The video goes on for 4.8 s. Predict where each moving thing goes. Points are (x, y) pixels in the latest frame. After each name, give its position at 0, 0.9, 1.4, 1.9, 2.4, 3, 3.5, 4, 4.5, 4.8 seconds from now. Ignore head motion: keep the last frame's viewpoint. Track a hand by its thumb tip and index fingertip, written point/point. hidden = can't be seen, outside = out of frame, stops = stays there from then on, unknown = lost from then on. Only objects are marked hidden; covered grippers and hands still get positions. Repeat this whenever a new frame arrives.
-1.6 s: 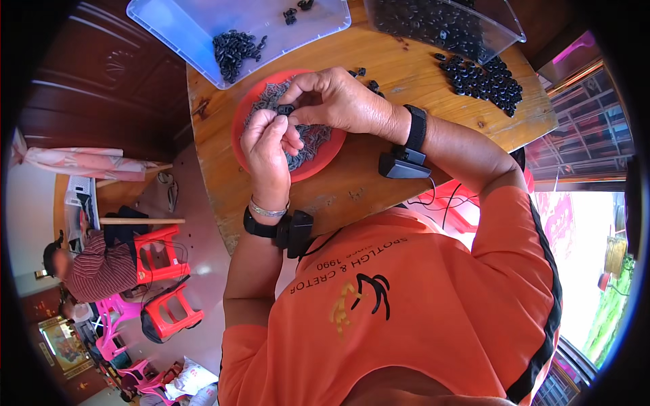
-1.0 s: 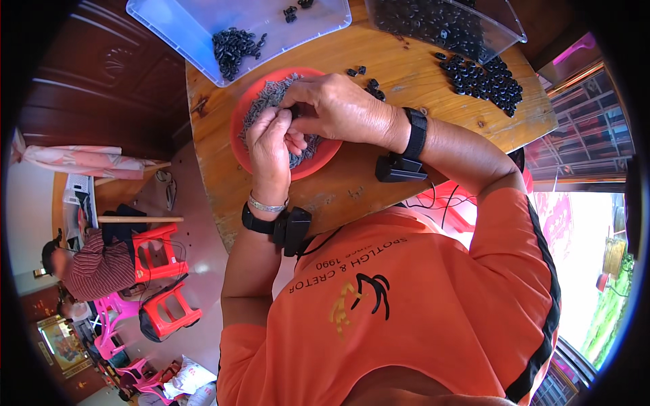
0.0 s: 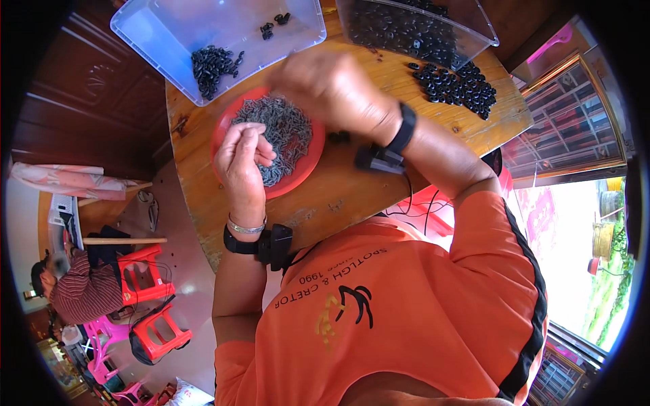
small black plastic insert: hidden hidden (265, 127) (260, 131) (250, 129) (238, 126) (249, 127) hidden hidden hidden
left hand: (250, 128)/(264, 130) (250, 128)/(263, 133) (251, 127)/(277, 138) (254, 129)/(264, 134) (242, 128)/(245, 130) (240, 129)/(244, 130) (252, 129)/(255, 133) (263, 132)/(263, 136) unknown
right hand: (294, 82)/(284, 74) (330, 80)/(328, 78) (277, 122)/(268, 119) (274, 135)/(262, 130) (294, 128)/(291, 120) (284, 126)/(279, 121) (280, 121)/(270, 119) (277, 120)/(266, 115) (280, 127)/(269, 122) (281, 128)/(268, 124)

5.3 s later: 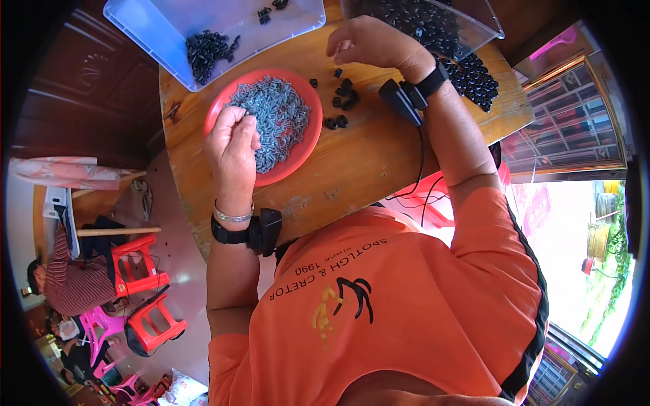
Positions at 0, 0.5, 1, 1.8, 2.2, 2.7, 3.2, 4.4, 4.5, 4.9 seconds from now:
black plastic buckle shell: (342, 122) (342, 122) (344, 118) (247, 106) (252, 106) (248, 112) stops
left hand: (250, 118)/(252, 122) (245, 117)/(247, 117) (247, 117)/(249, 116) (235, 113)/(246, 114) (235, 116)/(247, 114) (234, 117)/(243, 116) (230, 117)/(241, 118) (252, 120)/(254, 127) stops
right hand: (336, 58)/(332, 49) (324, 79)/(318, 71) (348, 124)/(344, 112) (260, 102)/(252, 98) (264, 110)/(256, 102) (259, 118)/(250, 114) (264, 101)/(255, 103) (265, 109)/(252, 102) stops

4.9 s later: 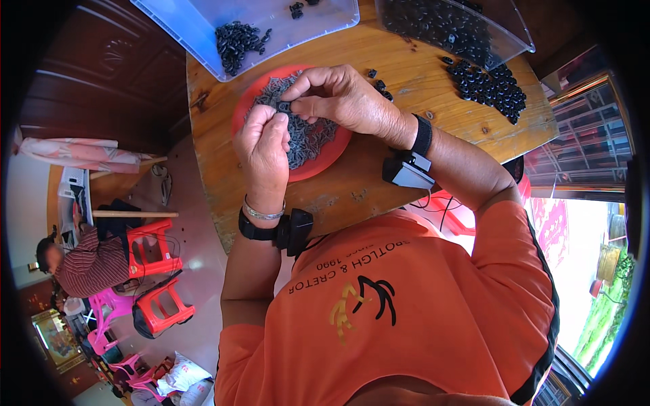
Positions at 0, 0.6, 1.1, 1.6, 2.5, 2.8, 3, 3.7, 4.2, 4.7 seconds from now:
small black plastic insert: hidden hidden hidden hidden hidden hidden hidden (345, 80) (296, 113) (278, 105)
left hand: (282, 116)/(287, 122) (282, 117)/(288, 120) (277, 112)/(285, 120) (284, 108)/(292, 124) (268, 109)/(285, 118) (271, 109)/(285, 117) (274, 107)/(287, 116) (287, 108)/(299, 117) (285, 109)/(305, 114) (277, 108)/(287, 117)
right hand: (296, 109)/(284, 102) (296, 108)/(284, 102) (292, 117)/(284, 105) (296, 127)/(286, 112) (337, 40)/(329, 28) outside (372, 67)/(366, 57) (353, 77)/(346, 73) (302, 105)/(293, 101) (298, 106)/(290, 98)

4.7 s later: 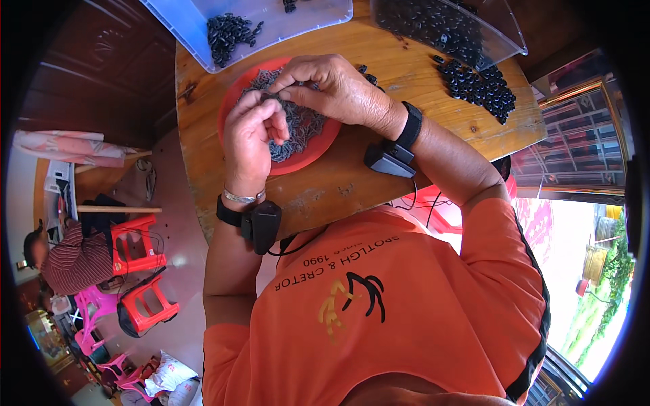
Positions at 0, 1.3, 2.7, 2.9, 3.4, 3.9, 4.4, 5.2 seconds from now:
small black plastic insert: (267, 96) (277, 101) (280, 102) (280, 102) (281, 103) (274, 102) (267, 102) hidden
left hand: (266, 99)/(276, 109) (269, 103)/(279, 107) (284, 104)/(284, 114) (284, 107)/(284, 114) (284, 108)/(286, 114) (271, 106)/(274, 111) (269, 104)/(270, 113) unknown
right hand: (288, 97)/(279, 89) (288, 101)/(284, 100) (289, 96)/(290, 100) (291, 95)/(291, 99) (291, 97)/(292, 99) (320, 64)/(317, 58) (366, 66)/(367, 60) (356, 120)/(353, 109)

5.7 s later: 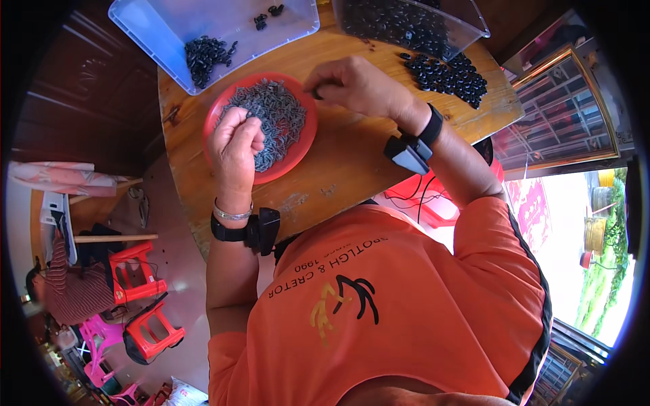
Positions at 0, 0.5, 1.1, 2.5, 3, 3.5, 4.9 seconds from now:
black plastic buckle shell: (317, 93) (249, 103) (252, 100) (252, 115) hidden hidden hidden
left hand: (254, 118)/(256, 124) (250, 116)/(261, 123) (249, 117)/(252, 126) (243, 115)/(254, 120) (239, 116)/(257, 119) (239, 114)/(258, 121) (319, 155)/(324, 144)
right hand: (320, 94)/(311, 90) (260, 100)/(248, 95) (264, 99)/(257, 93) (259, 132)/(250, 109) (260, 128)/(255, 114) (269, 106)/(264, 96) (391, 82)/(384, 65)

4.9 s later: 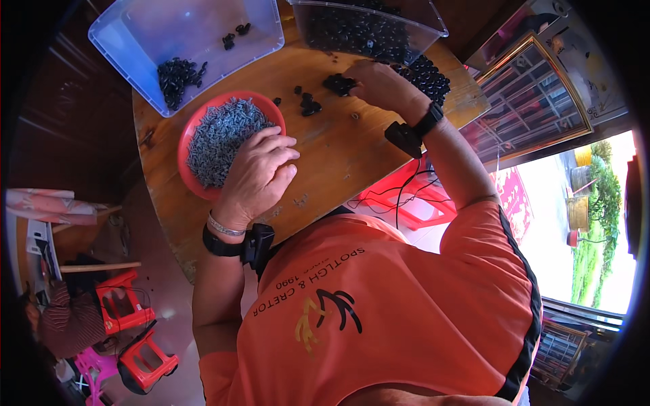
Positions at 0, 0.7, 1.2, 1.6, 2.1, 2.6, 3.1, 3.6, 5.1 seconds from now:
small black plastic insert: hidden hidden (233, 127) (230, 134) (218, 135) (217, 136) (202, 134) (198, 132) (209, 130)
bunch of black plastic shells: (340, 84) (329, 89) (318, 94) stops
left hand: (290, 167)/(293, 156) (274, 157)/(277, 148) (228, 130)/(246, 137) (225, 138)/(235, 143) (215, 137)/(223, 148) (213, 137)/(222, 148) (199, 137)/(209, 142) (196, 134)/(206, 137) (204, 130)/(215, 134)
right hand: (355, 91)/(348, 76) (301, 87)/(299, 85) (241, 125)/(235, 124) (250, 115)/(241, 112) (308, 87)/(305, 82) (296, 87)/(294, 83) (243, 128)/(242, 124) (291, 97)/(285, 82) (352, 128)/(348, 124)

